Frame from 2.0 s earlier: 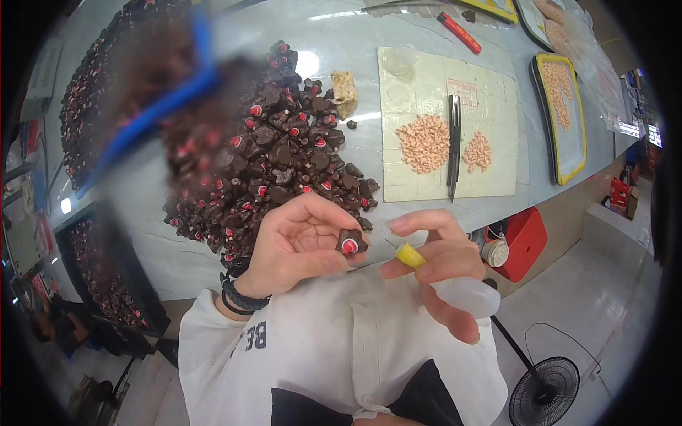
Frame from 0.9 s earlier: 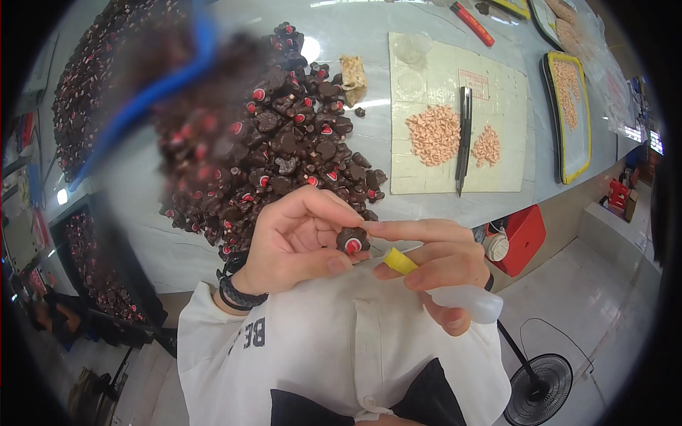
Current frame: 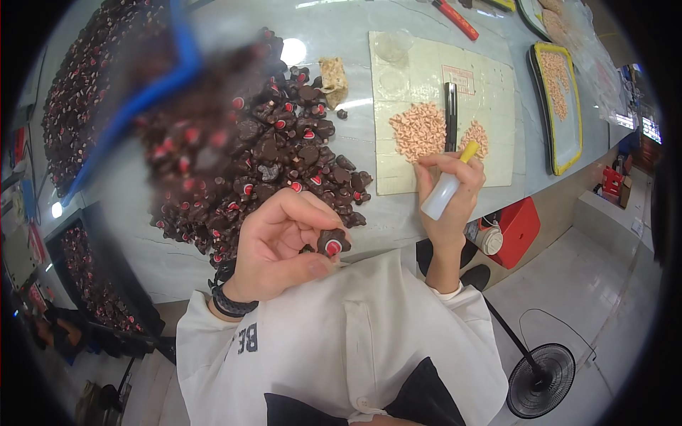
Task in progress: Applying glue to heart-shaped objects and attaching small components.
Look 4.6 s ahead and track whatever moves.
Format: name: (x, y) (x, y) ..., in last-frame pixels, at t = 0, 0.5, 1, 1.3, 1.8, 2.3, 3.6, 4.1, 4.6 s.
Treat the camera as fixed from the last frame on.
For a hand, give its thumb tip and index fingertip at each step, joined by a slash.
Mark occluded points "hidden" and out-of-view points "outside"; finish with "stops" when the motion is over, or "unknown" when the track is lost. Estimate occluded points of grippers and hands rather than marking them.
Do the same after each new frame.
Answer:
clear glue bottle with yellow nozzle: (444, 189) (465, 228) (431, 257) (432, 251) (435, 276) (431, 269) (501, 239) (418, 263) (430, 264)
dark brown piece with red mark: (332, 243) (356, 253) (363, 264) (362, 259) (349, 235) (349, 240) (355, 249) (356, 255) (342, 241)
tiny peach component: hidden (417, 195) (366, 227) (370, 221) (370, 221) (358, 227) (360, 241) (365, 249) (339, 235)
left hand: (328, 268)/(326, 223) (350, 278)/(363, 222) (355, 280)/(371, 218) (355, 278)/(372, 218) (351, 260)/(353, 205) (345, 260)/(346, 216) (353, 276)/(368, 220) (351, 277)/(367, 204) (353, 266)/(343, 227)
right hand: (423, 167)/(443, 163) (419, 195)/(460, 200) (371, 232)/(414, 229) (373, 229)/(416, 227) (377, 231)/(413, 249) (372, 240)/(411, 249) (455, 202)/(499, 207) (379, 241)/(394, 240) (373, 236)/(421, 247)

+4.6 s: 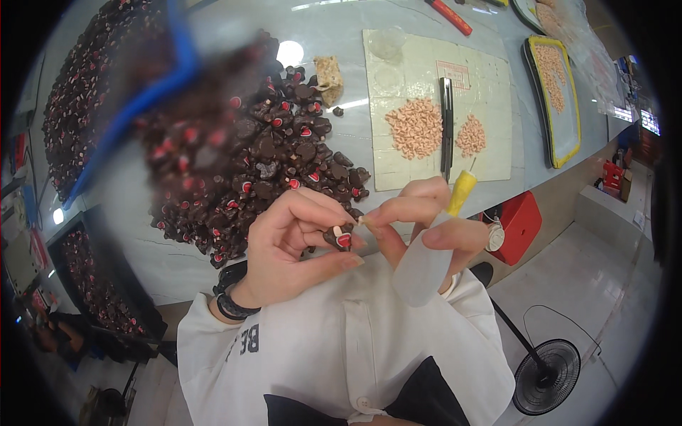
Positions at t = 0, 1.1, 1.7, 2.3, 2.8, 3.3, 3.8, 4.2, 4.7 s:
clear glue bottle with yellow nozzle: (428, 257) (410, 270) (410, 278) (409, 222) (351, 209) (299, 200) (295, 205) (290, 206) (384, 214)
tiny peach component: (337, 230) (340, 235) (334, 244) hidden hidden hidden hidden hidden hidden
tiny peach component: (360, 219) (347, 227) (340, 235) hidden hidden hidden hidden hidden hidden
left hand: (352, 262)/(340, 222) (355, 256)/(337, 228) (355, 255)/(329, 228) (124, 106)/(99, 71) (352, 262)/(344, 184) (303, 253)/(297, 161) (297, 258)/(290, 158) (295, 259)/(287, 161) (370, 258)/(354, 179)
right hand: (370, 231)/(418, 239) (365, 254)/(390, 253) (356, 251)/(385, 257) (385, 185)/(415, 180) (391, 220)/(428, 144) (533, 213)/(429, 115) (468, 201)/(400, 114) (491, 165)/(393, 115) (353, 268)/(447, 201)

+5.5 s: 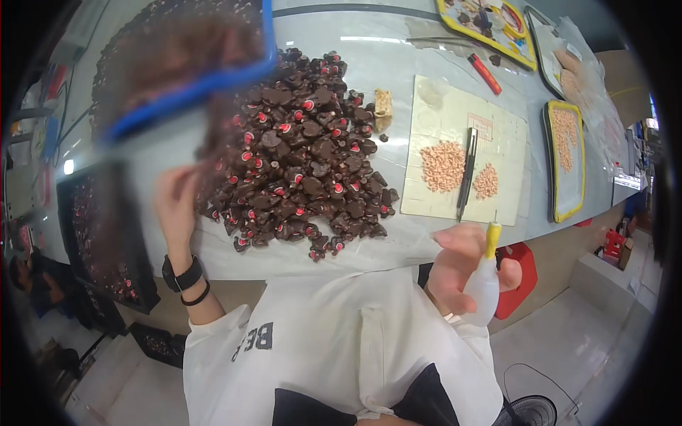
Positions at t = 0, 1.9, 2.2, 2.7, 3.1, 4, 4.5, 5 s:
clear glue bottle with yellow nozzle: (483, 282) (460, 291) (459, 290) (462, 293) (459, 292) (462, 221) (450, 216) (447, 270)
dark brown piece with red mark: hidden (375, 251) (374, 250) (373, 245) (374, 250) (362, 232) (379, 247) (384, 270)
left hand: (193, 178)/(192, 168) (362, 277)/(376, 227) (362, 278)/(374, 229) (360, 272)/(372, 222) (362, 274)/(372, 225) (351, 260)/(355, 208) (369, 275)/(384, 216) (373, 290)/(405, 218)
right hand: (454, 308)/(514, 260) (458, 312)/(418, 270) (467, 313)/(420, 272) (469, 319)/(421, 273) (459, 313)/(420, 269) (440, 209)/(457, 197) (429, 191)/(449, 188) (402, 233)/(440, 239)

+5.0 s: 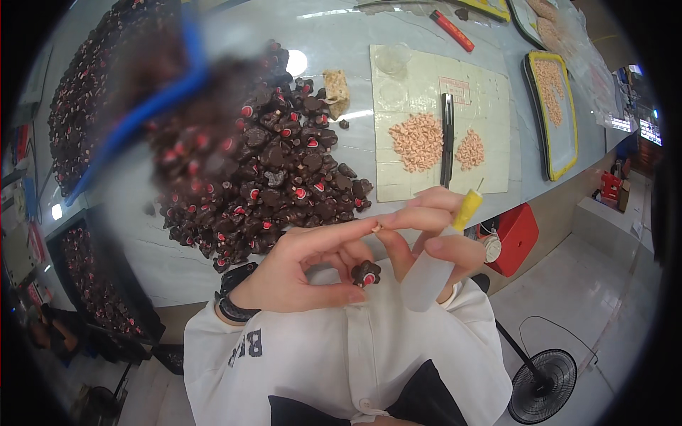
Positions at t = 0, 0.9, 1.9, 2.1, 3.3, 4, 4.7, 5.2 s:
clear glue bottle with yellow nozzle: (433, 269) (424, 299) (487, 197) (456, 273) (423, 289) (426, 283) (461, 271) (477, 300)
dark brown piece with red mark: (365, 274) (358, 253) (357, 250) (363, 266) (357, 252) (356, 243) hidden hidden
tiny peach component: (376, 227) hidden hidden (370, 258) (354, 242) (354, 232) hidden hidden
tiny peach component: hidden hidden hidden (401, 236) (367, 244) (362, 236) hidden hidden
left hand: (358, 295)/(378, 214) (350, 276)/(354, 229) (353, 274)/(367, 231) (359, 286)/(379, 233) (350, 277)/(356, 234) (356, 268)/(367, 208) (150, 205)/(139, 186) (351, 259)/(364, 235)
right hand: (378, 231)/(419, 239) (377, 252)/(406, 276) (471, 176)/(495, 177) (409, 233)/(450, 237) (368, 250)/(398, 265) (375, 267)/(405, 261) (450, 298)/(454, 229) (481, 348)/(441, 273)

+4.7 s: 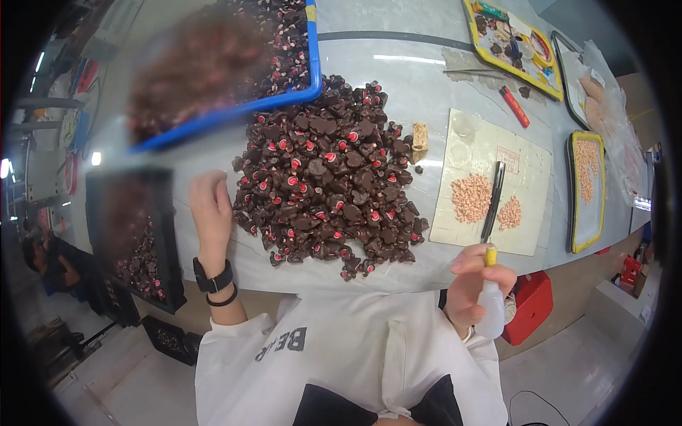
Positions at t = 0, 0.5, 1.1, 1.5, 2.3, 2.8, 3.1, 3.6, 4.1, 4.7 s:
clear glue bottle with yellow nozzle: (490, 301) (501, 320) (479, 308) (478, 304) (477, 300) (475, 304) (501, 299) (508, 252) (480, 251) (489, 290)
dark brown piece with red mark: hidden (415, 273) (411, 248) (409, 260) (407, 256) (405, 254) (395, 245) (407, 266) (405, 271) (414, 277)
left hand: (224, 182)/(220, 161) (407, 276)/(421, 260) (396, 257)/(415, 227) (394, 274)/(410, 241) (393, 268)/(410, 236) (392, 265)/(401, 240) (384, 261)/(398, 224) (392, 283)/(413, 250) (394, 285)/(413, 252) (404, 292)/(427, 234)
right hand: (478, 322)/(491, 268) (495, 365)/(479, 293) (476, 358)/(444, 280) (482, 333)/(443, 285) (475, 325)/(440, 279) (471, 328)/(439, 283) (488, 271)/(493, 257) (501, 233)/(516, 233) (473, 230)/(489, 228) (455, 256)/(480, 261)

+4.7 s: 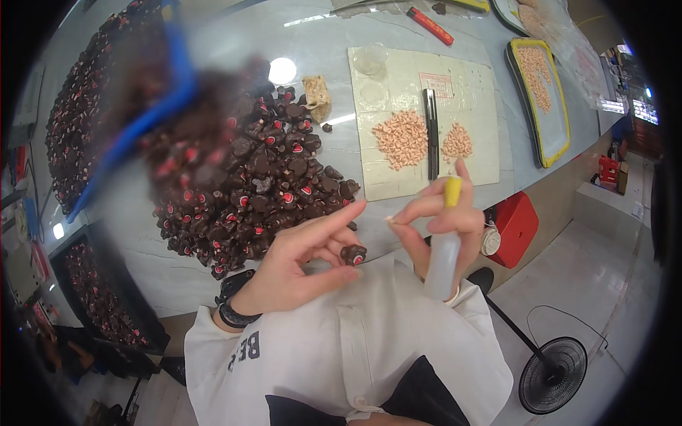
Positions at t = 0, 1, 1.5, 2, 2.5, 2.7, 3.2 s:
clear glue bottle with yellow nozzle: (444, 251) (409, 285) (393, 288) (411, 289) (473, 209) stops
dark brown piece with red mark: (354, 255) (341, 239) (333, 243) (332, 255) (312, 294) (305, 283) (294, 277)
tiny peach component: (389, 218) (350, 233) (344, 237) hidden hidden hidden hidden
left hand: (348, 274)/(353, 202) (341, 262)/(340, 219) (340, 267)/(314, 210) (330, 266)/(325, 227) (319, 311)/(295, 281) (307, 294)/(291, 274) (295, 286)/(278, 264)
right hand: (394, 217)/(424, 218) (360, 236)/(376, 252) (354, 247)/(364, 249) (396, 251)/(406, 254) (470, 198)/(475, 194) (460, 210)/(464, 198) (409, 226)/(432, 223)

